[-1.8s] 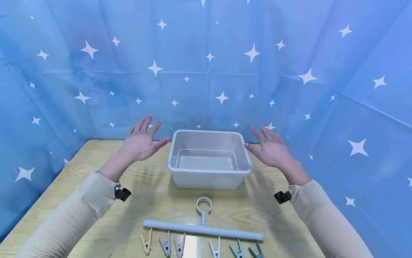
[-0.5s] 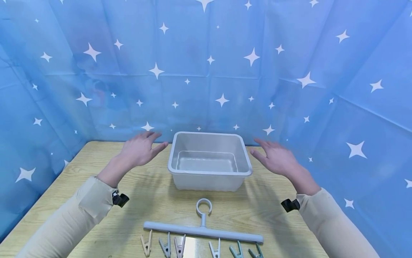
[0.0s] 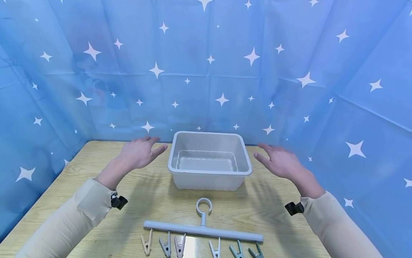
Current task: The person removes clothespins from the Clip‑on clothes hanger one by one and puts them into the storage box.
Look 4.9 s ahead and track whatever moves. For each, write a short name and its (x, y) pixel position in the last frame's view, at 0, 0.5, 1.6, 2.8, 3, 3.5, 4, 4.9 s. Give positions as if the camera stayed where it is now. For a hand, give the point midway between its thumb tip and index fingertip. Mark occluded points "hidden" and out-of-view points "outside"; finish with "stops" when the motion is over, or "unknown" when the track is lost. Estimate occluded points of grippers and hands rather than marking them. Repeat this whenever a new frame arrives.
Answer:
left hand: (168, 143) (168, 147) (168, 164) (172, 179) (173, 182) (175, 190) (176, 203) (180, 223)
right hand: (261, 149) (262, 156) (257, 173) (250, 195) (248, 197) (243, 204) (240, 212) (237, 230)

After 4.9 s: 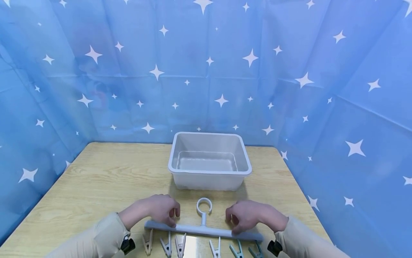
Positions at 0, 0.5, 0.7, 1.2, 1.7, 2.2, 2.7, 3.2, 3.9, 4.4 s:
white clip-on clothes hanger: (203, 231) (203, 230) (203, 230) (203, 229) (201, 226) (201, 220) (199, 213) (197, 206) (198, 199) (196, 192)
dark green clothespin: (256, 252) (257, 253) (257, 253) (257, 252) (256, 248) (256, 242) (256, 234) (253, 225) (255, 216) (253, 206)
light teal clothespin: (238, 252) (238, 252) (238, 252) (237, 251) (235, 248) (234, 242) (234, 234) (231, 225) (234, 217) (233, 207)
left hand: (180, 223) (180, 227) (180, 228) (185, 228) (188, 229) (188, 225) (188, 218) (186, 211) (187, 201) (184, 195)
right hand: (236, 230) (238, 236) (237, 236) (237, 236) (236, 231) (236, 224) (231, 215) (231, 210) (233, 202) (236, 190)

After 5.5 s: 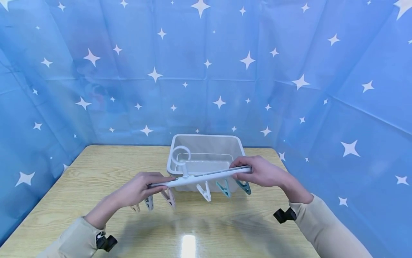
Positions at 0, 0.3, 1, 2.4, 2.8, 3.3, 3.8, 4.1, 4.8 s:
white clip-on clothes hanger: (188, 180) (185, 175) (181, 169) (176, 159) (176, 158) (176, 157) (176, 159) (176, 159) (172, 155)
dark green clothespin: (245, 187) (243, 179) (239, 168) (234, 152) (235, 149) (234, 147) stops
light teal clothespin: (225, 189) (223, 182) (219, 172) (214, 161) (213, 160) (212, 158) (211, 160) (211, 160) (208, 155)
left hand: (175, 184) (173, 180) (168, 175) (165, 168) (164, 167) (164, 167) (165, 168) (165, 168) (162, 165)
right hand: (237, 175) (237, 166) (239, 162) (238, 148) (236, 144) stops

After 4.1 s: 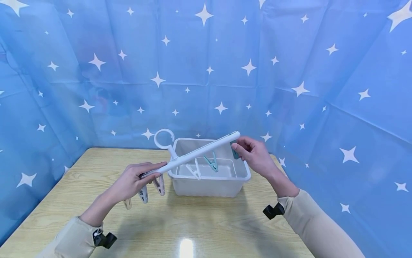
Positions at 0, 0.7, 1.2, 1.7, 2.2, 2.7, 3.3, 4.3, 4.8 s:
dark green clothespin: (235, 150) (234, 149) (233, 151) (232, 153) (230, 155) (230, 157) (230, 158) hidden hidden
light teal clothespin: (212, 163) (209, 158) (209, 157) stops
right hand: (237, 146) (238, 146) (236, 149) (235, 153) (234, 155) (235, 156) (235, 158) (235, 155) (233, 152)

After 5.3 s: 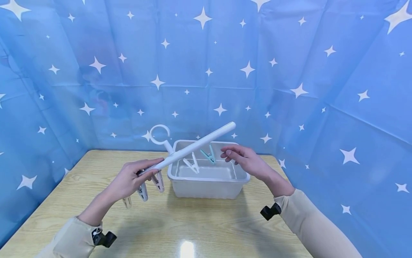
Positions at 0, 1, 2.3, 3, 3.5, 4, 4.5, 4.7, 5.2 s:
light teal clothespin: (210, 156) (211, 156) (218, 157) (221, 158) (221, 156) (222, 155) (222, 152) (222, 152) (221, 149)

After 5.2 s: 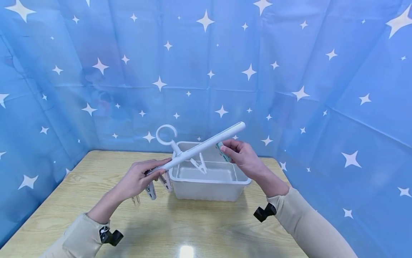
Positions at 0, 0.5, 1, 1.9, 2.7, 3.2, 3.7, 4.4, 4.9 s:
white clip-on clothes hanger: (182, 157) (180, 157) (180, 158) (179, 158) (179, 159) (179, 158) (179, 158) (175, 151) (175, 150)
light teal clothespin: (223, 150) (221, 148) (220, 145) (219, 145) (223, 145) (222, 144) stops

